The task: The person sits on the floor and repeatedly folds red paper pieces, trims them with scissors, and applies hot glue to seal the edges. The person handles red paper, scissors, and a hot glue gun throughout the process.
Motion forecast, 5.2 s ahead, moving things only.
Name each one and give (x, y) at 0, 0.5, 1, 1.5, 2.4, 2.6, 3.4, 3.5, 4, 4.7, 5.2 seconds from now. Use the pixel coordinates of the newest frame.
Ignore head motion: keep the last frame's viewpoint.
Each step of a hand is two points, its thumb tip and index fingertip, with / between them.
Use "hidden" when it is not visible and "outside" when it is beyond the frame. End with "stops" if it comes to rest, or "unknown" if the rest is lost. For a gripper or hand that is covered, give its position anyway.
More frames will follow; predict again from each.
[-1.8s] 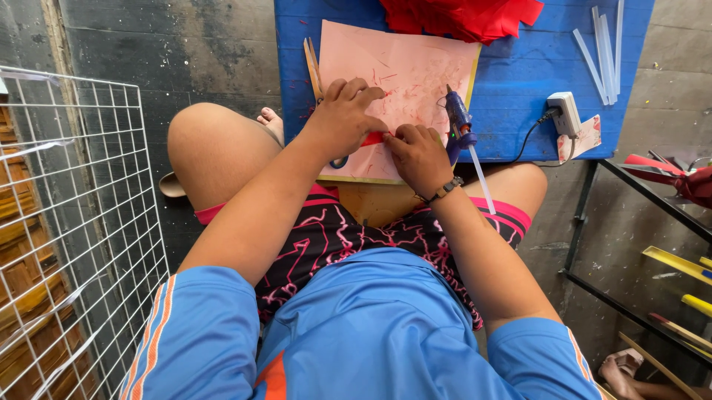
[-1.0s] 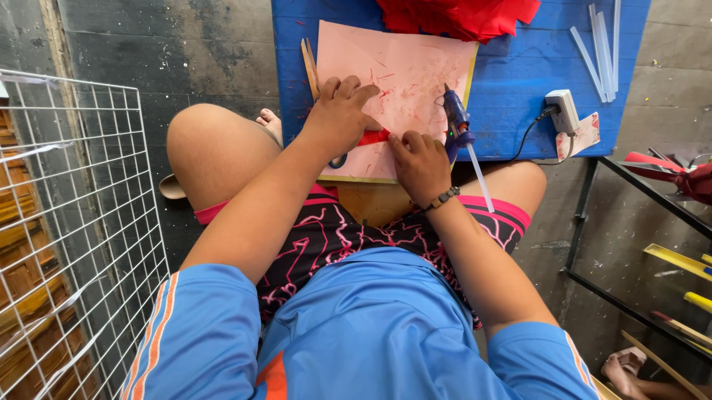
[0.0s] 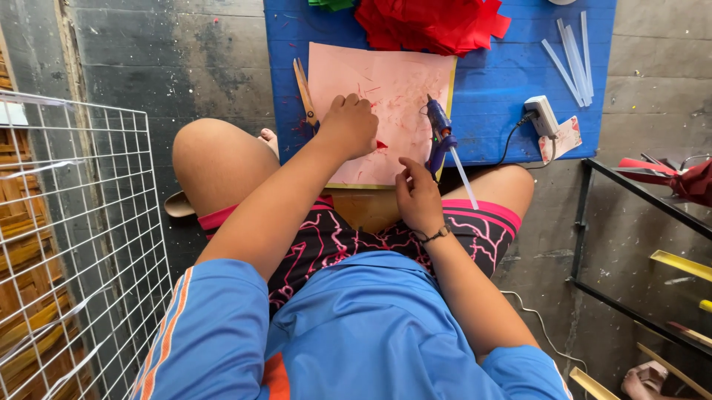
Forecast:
folded red paper piece: (380, 144) (373, 120) (386, 124) (387, 121) (392, 122) (389, 127) (403, 116) (399, 117) (403, 107) (415, 114) (423, 113)
left hand: (371, 140)/(367, 132) (367, 119)/(358, 92) (383, 130)/(374, 95) (385, 129)/(375, 93) (396, 136)/(378, 92) (402, 142)/(379, 87) (420, 147)/(391, 83) (414, 145)/(390, 91) (410, 135)/(388, 81) (402, 126)/(383, 84) (410, 127)/(391, 84)
right hand: (400, 177)/(401, 159) (396, 165)/(403, 148) (392, 149)/(418, 130) (394, 142)/(398, 132) (398, 140)/(405, 145) (398, 140)/(405, 145) (421, 144)/(420, 144) (425, 143)/(418, 143) (417, 145)/(415, 153) (411, 144)/(414, 141) (421, 133)/(427, 139)

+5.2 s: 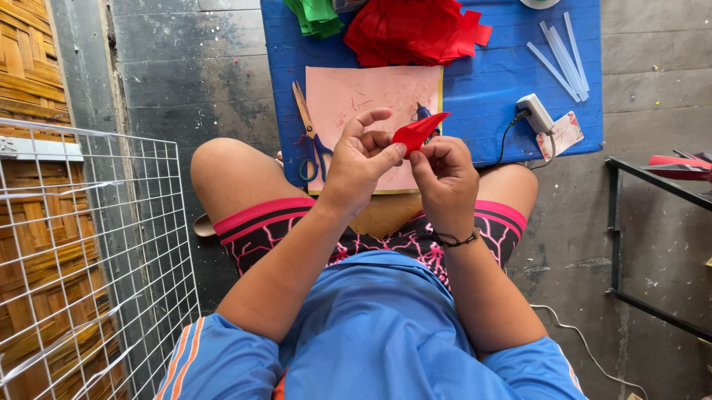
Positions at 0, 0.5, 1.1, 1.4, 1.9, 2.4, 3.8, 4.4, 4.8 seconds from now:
folded red paper piece: (416, 132) (419, 134) (423, 137) (419, 143) (411, 134) (405, 145) (400, 158) (417, 156) (415, 155)
left hand: (404, 146)/(386, 109) (407, 147)/(388, 108) (411, 152)/(391, 108) (409, 154)/(390, 108) (409, 158)/(392, 114) (407, 165)/(405, 142) (402, 172)/(405, 167) (411, 169)/(412, 168) (416, 175)/(413, 170)
right hand: (415, 150)/(422, 155) (412, 151)/(419, 149) (412, 151)/(422, 153) (412, 153)/(420, 154) (411, 153)/(415, 147) (430, 131)/(428, 126) (441, 159)/(430, 145) (421, 166)/(423, 166) (422, 164)/(424, 167)

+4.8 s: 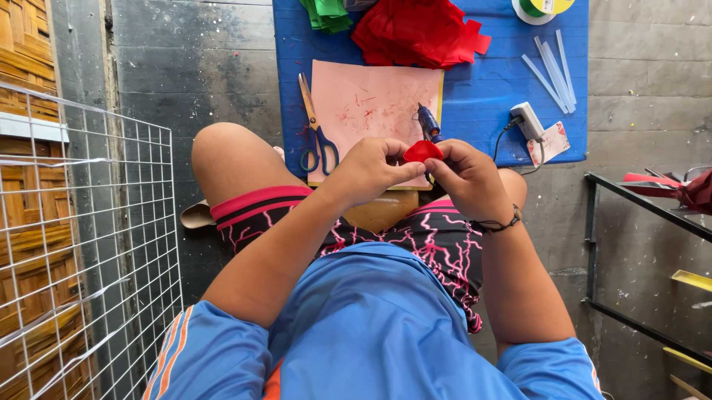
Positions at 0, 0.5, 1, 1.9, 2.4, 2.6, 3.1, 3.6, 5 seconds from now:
folded red paper piece: (422, 152) (421, 157) (422, 161) (412, 175) (412, 180) (412, 177) (419, 159) (364, 140) (343, 133)
blue-handled scissors: (314, 124) (314, 124) (314, 124) (314, 124) (314, 124) (314, 124) (314, 124) (314, 124) (362, 158)
left hand: (423, 171)/(419, 167) (417, 171)/(414, 171) (414, 164)/(415, 166) (425, 155)/(423, 160) (427, 171)/(426, 172) (425, 163)/(426, 165) (417, 178)/(413, 179) (378, 153)/(374, 152) (354, 132)/(350, 130)
right hand: (427, 161)/(429, 165) (448, 147)/(429, 156) (440, 154)/(432, 166) (430, 166)/(431, 175) (431, 168)/(432, 177) (430, 168)/(431, 176) (429, 165)/(429, 172) (397, 133)/(388, 133) (373, 227)/(358, 166)

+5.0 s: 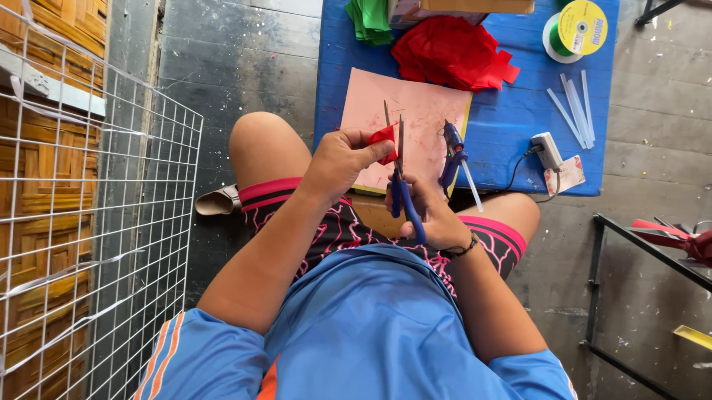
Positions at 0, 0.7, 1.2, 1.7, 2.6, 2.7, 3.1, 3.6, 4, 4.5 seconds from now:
folded red paper piece: (384, 143) (393, 150) (393, 148) (394, 148) (397, 149) (393, 147) (387, 138) (388, 141) (392, 150) (375, 151)
blue-handled scissors: (398, 169) (405, 173) (406, 171) (417, 175) (413, 182) (415, 182) (411, 184) (422, 183) (417, 180) (368, 129)
left hand: (396, 143)/(390, 141) (405, 152)/(398, 151) (405, 148)/(398, 152) (407, 145)/(399, 148) (409, 149)/(401, 148) (406, 147)/(398, 147) (399, 139)/(391, 141) (400, 140)/(392, 143) (403, 148)/(398, 150) (378, 148)/(381, 150)
right hand: (399, 236)/(389, 177) (401, 232)/(397, 176) (398, 228)/(401, 180) (408, 228)/(397, 176) (401, 235)/(400, 189) (399, 230)/(403, 186) (396, 229)/(409, 193) (403, 229)/(410, 188) (400, 227)/(408, 185) (372, 168)/(384, 139)

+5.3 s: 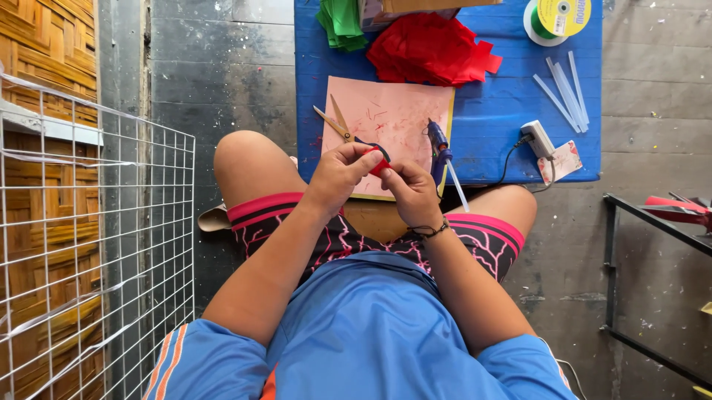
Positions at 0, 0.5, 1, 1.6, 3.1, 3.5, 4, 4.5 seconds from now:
folded red paper piece: (379, 167) (390, 170) (390, 155) hidden hidden hidden hidden hidden
folded red paper piece: hidden hidden hidden hidden (390, 101) (372, 142) stops
blue hot glue gun: (438, 141) (438, 141) (438, 141) (438, 141) (438, 141) (438, 141) (448, 129) (459, 126)
left hand: (382, 151)/(381, 147) (391, 171)/(391, 158) (389, 143)/(386, 140) outside (389, 114)/(387, 107) (382, 157)/(373, 149) (376, 153)/(368, 124) (379, 157)/(372, 120)
right hand: (385, 167)/(382, 177) (387, 175)/(397, 178) (394, 180)/(401, 177) (398, 234)/(395, 229) (358, 187)/(368, 171) (396, 201)/(392, 191) (427, 163)/(455, 144) (449, 151)/(448, 149)

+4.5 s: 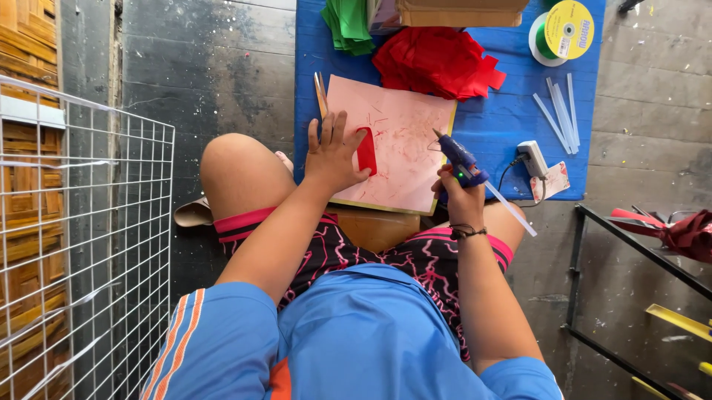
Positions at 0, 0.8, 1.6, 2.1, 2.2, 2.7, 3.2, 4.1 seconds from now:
blue hot glue gun: (458, 158) (385, 147) (383, 141) (382, 141) (381, 141) (382, 150) (382, 142) (384, 150)
right hand: (441, 171)/(440, 170) (386, 160)/(393, 177) (386, 155)/(393, 172) (384, 155)/(392, 173) (383, 155)/(391, 174) (380, 161)/(393, 171) (382, 154)/(393, 167) (382, 160)/(395, 170)

